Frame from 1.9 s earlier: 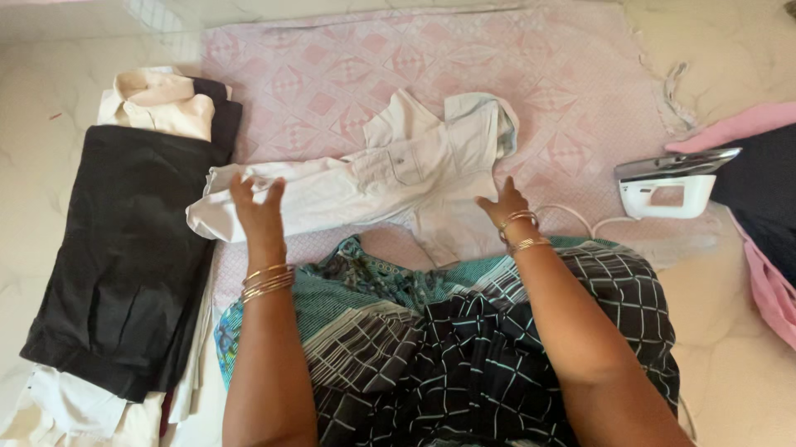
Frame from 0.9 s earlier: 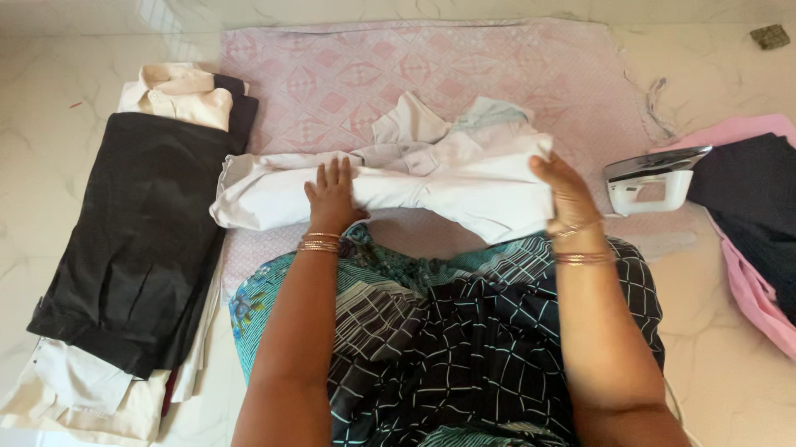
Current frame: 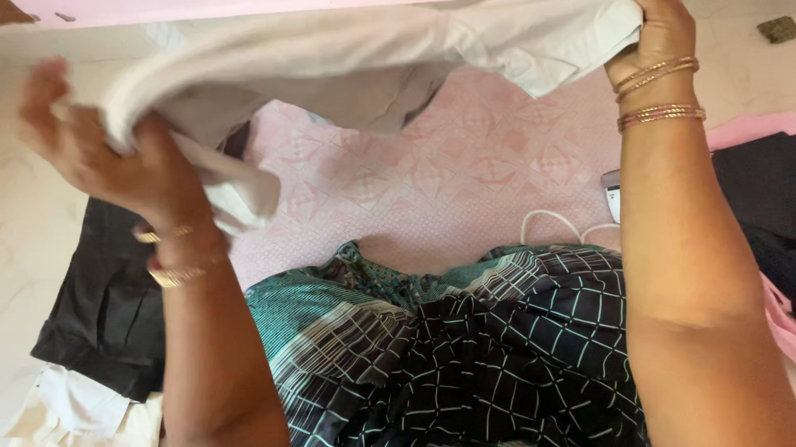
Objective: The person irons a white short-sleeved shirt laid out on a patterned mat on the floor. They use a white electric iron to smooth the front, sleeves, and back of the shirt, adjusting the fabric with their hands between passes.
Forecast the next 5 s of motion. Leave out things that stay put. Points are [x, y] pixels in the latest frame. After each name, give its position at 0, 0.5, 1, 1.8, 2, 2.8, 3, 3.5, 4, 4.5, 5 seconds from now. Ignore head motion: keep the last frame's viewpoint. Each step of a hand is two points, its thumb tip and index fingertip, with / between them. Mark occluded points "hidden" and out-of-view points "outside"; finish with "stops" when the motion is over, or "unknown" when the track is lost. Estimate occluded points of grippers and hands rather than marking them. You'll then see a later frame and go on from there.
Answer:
white short-sleeved shirt: [354, 62] [375, 165] [364, 169] [362, 178] [366, 173] [379, 173] stops
white electric iron: [613, 196] [613, 196] [613, 196] [613, 196] [613, 196] [656, 174] [591, 160] [516, 163] [523, 143] [493, 149] [496, 152]
left hand: [160, 131]/[149, 123] [409, 256]/[402, 225] [395, 274]/[397, 261] [405, 264]/[408, 257] [413, 284]/[408, 268] [436, 256]/[414, 215] stops
right hand: outside [637, 165]/[655, 146] [514, 175]/[513, 161] [524, 191]/[521, 186] [525, 177]/[525, 172] [650, 191]/[672, 181] [597, 164]/[604, 160] [526, 171]/[545, 141] [533, 146]/[546, 112] [505, 158]/[509, 125] [505, 158]/[512, 123]

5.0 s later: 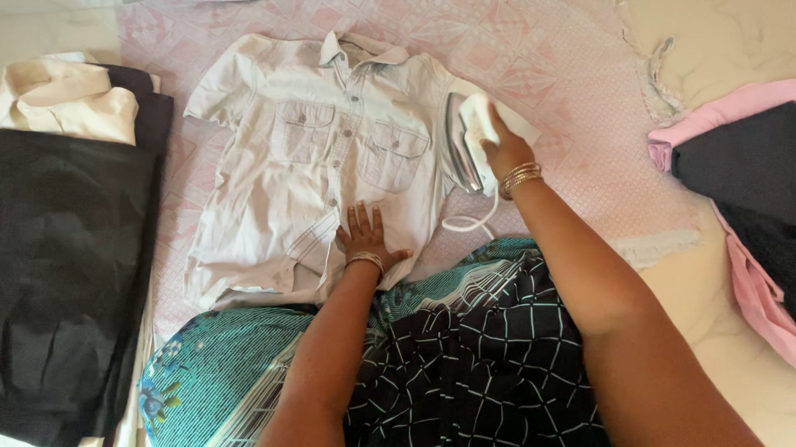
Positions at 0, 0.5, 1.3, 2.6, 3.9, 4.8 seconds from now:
white electric iron: [473, 142] [496, 132] [465, 159] [511, 151] [474, 147] [501, 137]
right hand: [484, 143]/[493, 100] [504, 130]/[521, 89] [483, 162]/[487, 122] [522, 157]/[543, 115] [487, 150]/[496, 105] [513, 140]/[528, 96]

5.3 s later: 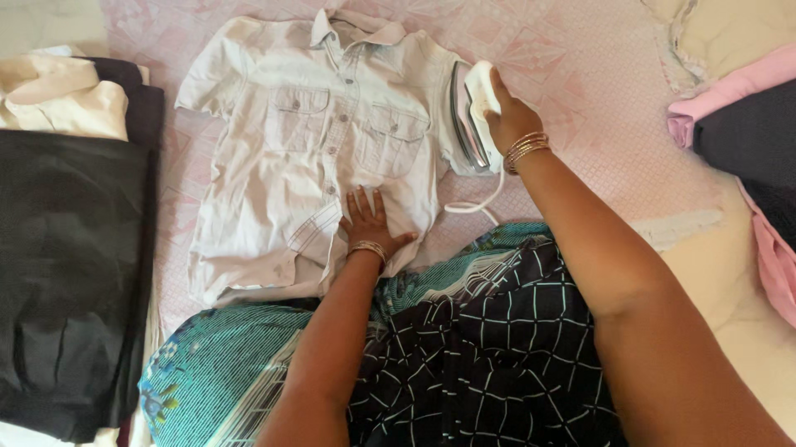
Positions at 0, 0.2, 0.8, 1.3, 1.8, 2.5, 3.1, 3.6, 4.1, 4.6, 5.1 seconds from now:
white short-sleeved shirt: [330, 153] [330, 153] [330, 153] [330, 153] [326, 150] [302, 190] [291, 237] [333, 14] [316, 147] stops
white electric iron: [475, 115] [473, 145] [513, 114] [607, 127] [628, 149] stops
left hand: [416, 237]/[375, 188] [417, 239]/[376, 191] [417, 235]/[376, 186] [416, 235]/[373, 185] [418, 233]/[373, 185] [372, 179]/[376, 167] [158, 235]/[190, 204] outside [246, 197]/[230, 183] [383, 302]/[382, 261] [395, 281]/[410, 235]
right hand: [487, 119]/[496, 70] [486, 143]/[492, 95] [522, 114]/[542, 65] [618, 124]/[663, 83] [486, 159]/[482, 145] [467, 177]/[459, 175] [473, 178]/[468, 161] outside [534, 135]/[544, 121] [507, 144]/[506, 134] [520, 152]/[527, 151]

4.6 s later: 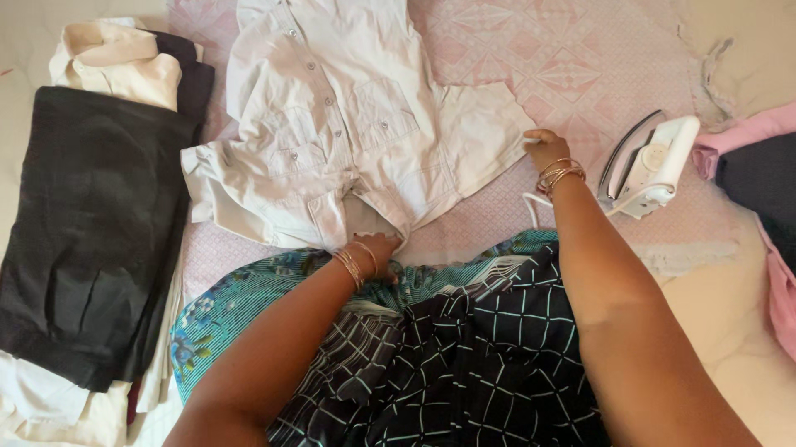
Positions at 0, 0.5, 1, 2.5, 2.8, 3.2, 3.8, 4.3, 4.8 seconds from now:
white electric iron: [649, 161] [649, 161] [650, 150] [482, 155] [482, 135] [476, 177] [479, 168] [461, 141] [388, 160]
left hand: [393, 284]/[395, 245] [405, 266]/[425, 223] [411, 272]/[406, 246] [414, 274]/[410, 248] [417, 272]/[411, 248] [424, 252]/[417, 233] [416, 265]/[421, 236] [416, 267]/[421, 240] [419, 274]/[416, 253]
right hand: [526, 148]/[527, 138] [539, 156]/[545, 157] [648, 169]/[680, 148] [508, 169]/[506, 123] [512, 143]/[508, 99] [506, 188]/[500, 140] [509, 177]/[505, 129] [492, 153]/[485, 106] [424, 165]/[402, 131]

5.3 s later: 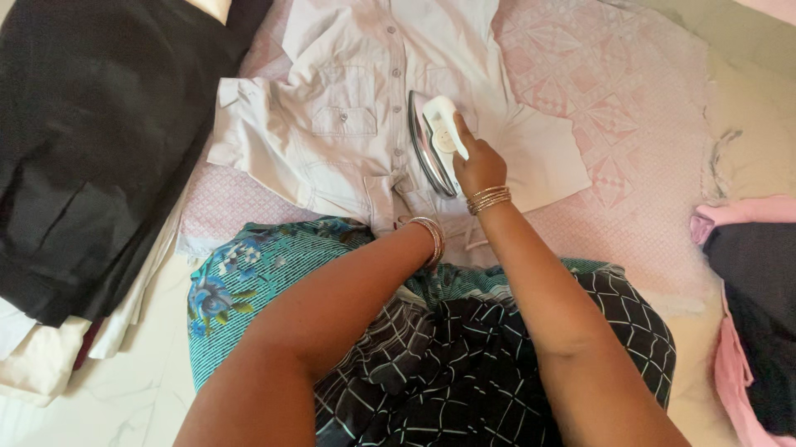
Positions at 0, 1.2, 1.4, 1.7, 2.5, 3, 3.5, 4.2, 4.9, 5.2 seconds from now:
white short-sleeved shirt: [392, 112] [392, 112] [392, 112] [392, 112] [392, 112] [392, 112] [392, 112] [392, 112] [392, 112] [410, 92]
white electric iron: [437, 143] [484, 169] [531, 154] [531, 178] [556, 188] [576, 183] [607, 199] [664, 196] stops
left hand: [433, 274]/[428, 253] [434, 269]/[424, 253] [431, 269]/[421, 255] [431, 267]/[426, 256] [429, 268]/[421, 249] [432, 259]/[430, 232] [428, 260]/[427, 234] [425, 253]/[428, 226] [399, 211]/[403, 165] [393, 188]/[379, 151]
right hand: [457, 156]/[455, 114] [504, 186]/[513, 145] [542, 166]/[561, 124] [550, 193]/[563, 154] [574, 202]/[592, 164] [586, 200]/[612, 165] [612, 224]/[624, 214] [625, 210]/[643, 204] [664, 203]/[673, 207] [660, 210]/[692, 215]

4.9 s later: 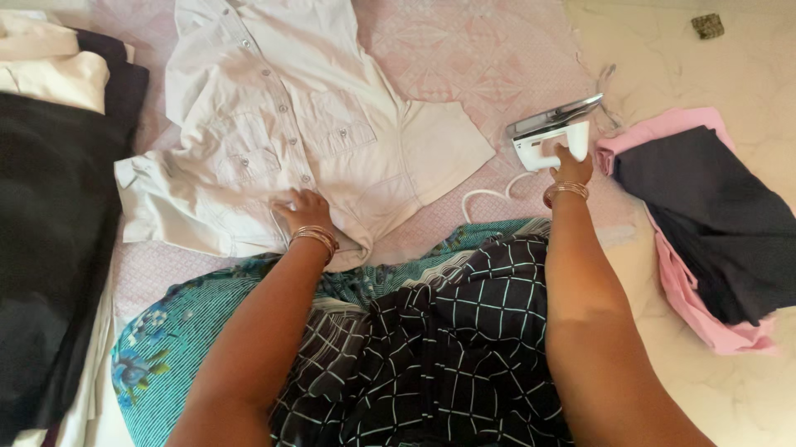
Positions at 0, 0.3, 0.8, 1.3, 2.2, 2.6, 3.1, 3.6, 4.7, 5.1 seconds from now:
white short-sleeved shirt: [298, 137] [298, 131] [325, 124] [367, 241] [385, 211] [371, 211] [394, 187] [373, 180] [359, 174] [362, 183]
white electric iron: [552, 134] [545, 134] [538, 112] stops
left hand: [324, 236]/[315, 195] [313, 218]/[289, 190] [348, 199]/[357, 183] [389, 406]/[402, 384] [292, 210]/[280, 173] [323, 229]/[287, 215] [270, 187]/[264, 193] [320, 221]/[318, 217] [368, 235]/[359, 208] [360, 224]/[354, 221]
right hand: [557, 143]/[568, 143] [556, 150]/[586, 145] [513, 171]/[554, 133] [387, 245]/[364, 242] [403, 264]/[403, 249] [400, 238]/[399, 230] [530, 179]/[528, 180] [392, 199]/[384, 187] [376, 217]/[375, 215] [373, 212]/[370, 210]

